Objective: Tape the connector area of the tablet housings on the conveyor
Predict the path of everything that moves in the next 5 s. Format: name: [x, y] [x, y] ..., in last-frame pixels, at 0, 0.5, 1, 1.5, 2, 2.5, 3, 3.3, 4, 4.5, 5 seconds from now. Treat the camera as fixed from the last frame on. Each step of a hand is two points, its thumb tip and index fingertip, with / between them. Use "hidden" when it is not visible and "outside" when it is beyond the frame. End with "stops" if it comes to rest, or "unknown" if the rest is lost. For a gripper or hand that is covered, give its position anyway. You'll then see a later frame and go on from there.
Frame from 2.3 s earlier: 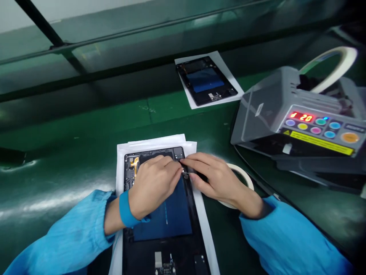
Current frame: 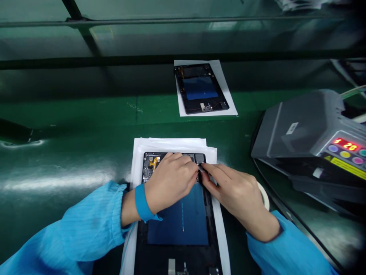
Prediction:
black tablet housing on white sheets: [177, 220] [177, 220] [177, 220] [177, 220] [177, 220] [177, 220] [177, 220] [177, 220] [166, 227] outside outside
black tablet housing on white sheet: [201, 88] [201, 88] [201, 88] [201, 88] [201, 88] [201, 88] [201, 88] [201, 88] [201, 88] [128, 99] [134, 125]
small piece of white tape: hidden outside outside [270, 249] [153, 159] [155, 160] [161, 160] [162, 157] [26, 157] stops
left hand: [196, 172]/[192, 175] [194, 167]/[193, 171] [200, 166]/[194, 169] [147, 178]/[149, 161] [150, 180]/[154, 168] [150, 181]/[152, 170] [146, 177]/[148, 169] [147, 179]/[145, 164] [143, 242]/[153, 212] outside outside
right hand: [204, 173]/[202, 167] [204, 178]/[199, 171] outside [259, 233]/[247, 220] [159, 160]/[156, 157] [158, 163]/[156, 160] [156, 165]/[155, 162] [160, 184]/[152, 168] [192, 238]/[194, 202] [149, 125]/[151, 120] [163, 149]/[162, 152]

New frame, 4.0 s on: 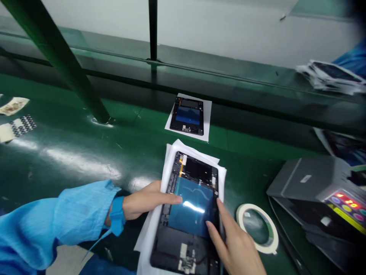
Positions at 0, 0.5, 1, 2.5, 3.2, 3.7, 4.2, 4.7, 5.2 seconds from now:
black tablet housing on white sheets: [189, 210] [85, 163] [89, 165] [106, 156] stops
black tablet housing on white sheet: [188, 116] [181, 113] [182, 131] [195, 210] stops
small piece of white tape: hidden hidden hidden [193, 174] [186, 166] [185, 166] [186, 165] stops
small piece of white tape: hidden hidden hidden hidden hidden hidden [317, 206] [323, 208] [328, 210]
left hand: [184, 201]/[187, 191] [79, 143]/[87, 149] [76, 161]/[79, 150] [184, 193]/[184, 174] [186, 193]/[185, 173] [185, 194]/[184, 174] [183, 185]/[188, 168] [184, 182]/[188, 165] [212, 195]/[209, 188]
right hand: [210, 224]/[218, 196] [189, 136]/[191, 133] [200, 154]/[197, 156] [198, 177]/[194, 173] [189, 169]/[187, 166] [187, 170]/[185, 167] [191, 185]/[185, 175] [325, 218]/[331, 213] [302, 211]/[319, 208]

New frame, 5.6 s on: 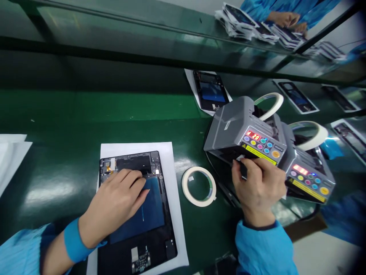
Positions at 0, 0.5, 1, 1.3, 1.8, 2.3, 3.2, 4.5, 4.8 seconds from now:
small piece of white tape: [240, 158] [233, 173] [155, 175] [160, 178] [163, 179] [157, 188] [152, 192] [152, 170] [152, 170]
left hand: [146, 189]/[145, 182] [146, 191]/[145, 186] [156, 176]/[150, 177] [154, 176]/[153, 179] [157, 176]/[157, 179] [153, 173]/[152, 176] [153, 177]/[152, 180] [153, 174]/[151, 179] [153, 173]/[151, 178]
right hand: [237, 165]/[241, 160] [233, 178]/[232, 172] [165, 179]/[158, 169] [165, 177]/[158, 167] [165, 179]/[158, 170] [161, 187]/[158, 174] [163, 189]/[157, 179] [160, 172]/[159, 167] [159, 173]/[158, 172]

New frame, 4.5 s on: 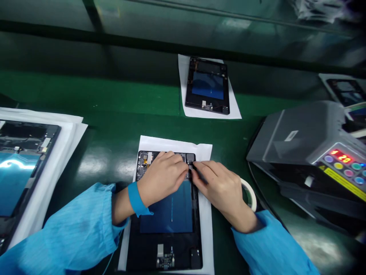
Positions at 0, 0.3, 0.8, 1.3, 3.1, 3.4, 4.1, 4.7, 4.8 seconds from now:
black tablet housing on white sheets: hidden hidden hidden hidden hidden [162, 195] [165, 210] stops
small piece of white tape: hidden hidden hidden hidden [363, 229] [359, 226] [153, 159] [146, 156] [146, 157]
right hand: [195, 170]/[194, 165] [194, 171]/[192, 169] [197, 181]/[191, 169] [200, 183]/[193, 174] [351, 236]/outside [365, 238]/outside [156, 164]/[152, 159] [154, 159]/[148, 155] [154, 159]/[149, 155]

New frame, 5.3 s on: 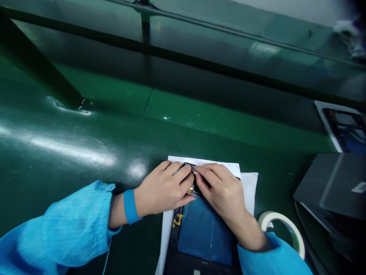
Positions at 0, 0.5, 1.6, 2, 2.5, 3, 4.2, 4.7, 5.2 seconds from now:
small piece of white tape: hidden hidden [274, 207] [244, 200] [244, 208] [244, 211] [244, 189] stops
left hand: [194, 198]/[190, 177] [193, 196]/[189, 175] [220, 204]/[218, 192] [238, 201]/[229, 197] [237, 196]/[229, 197] [237, 196]/[228, 195] stops
right hand: [199, 174]/[195, 169] [199, 180]/[192, 171] [276, 217]/[270, 207] [251, 207]/[241, 193] [248, 208]/[238, 193] [245, 208]/[237, 194] [248, 193]/[244, 186] stops

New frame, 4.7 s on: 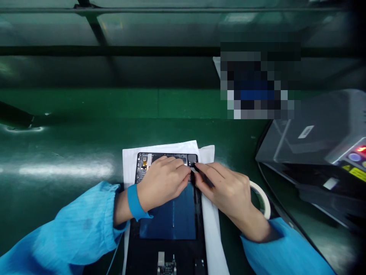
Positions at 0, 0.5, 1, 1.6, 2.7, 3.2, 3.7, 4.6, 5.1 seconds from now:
black tablet housing on white sheets: [168, 214] [168, 214] [168, 214] [168, 214] [22, 193] [27, 193] stops
black tablet housing on white sheet: [253, 89] [253, 89] [253, 89] [253, 89] [205, 90] [188, 98] [165, 185] [167, 202] [164, 212]
small piece of white tape: hidden hidden hidden hidden hidden hidden hidden [328, 180] [155, 158]
left hand: [189, 173]/[185, 175] [189, 173]/[186, 175] [188, 173]/[185, 176] [134, 202]/[140, 179] outside outside unknown
right hand: [198, 171]/[197, 165] [198, 170]/[197, 165] [197, 172]/[194, 171] [196, 194]/[196, 172] [213, 122]/[212, 115] [200, 120]/[202, 123] [178, 249]/[179, 245] [330, 195]/[328, 185] [162, 162]/[160, 160]

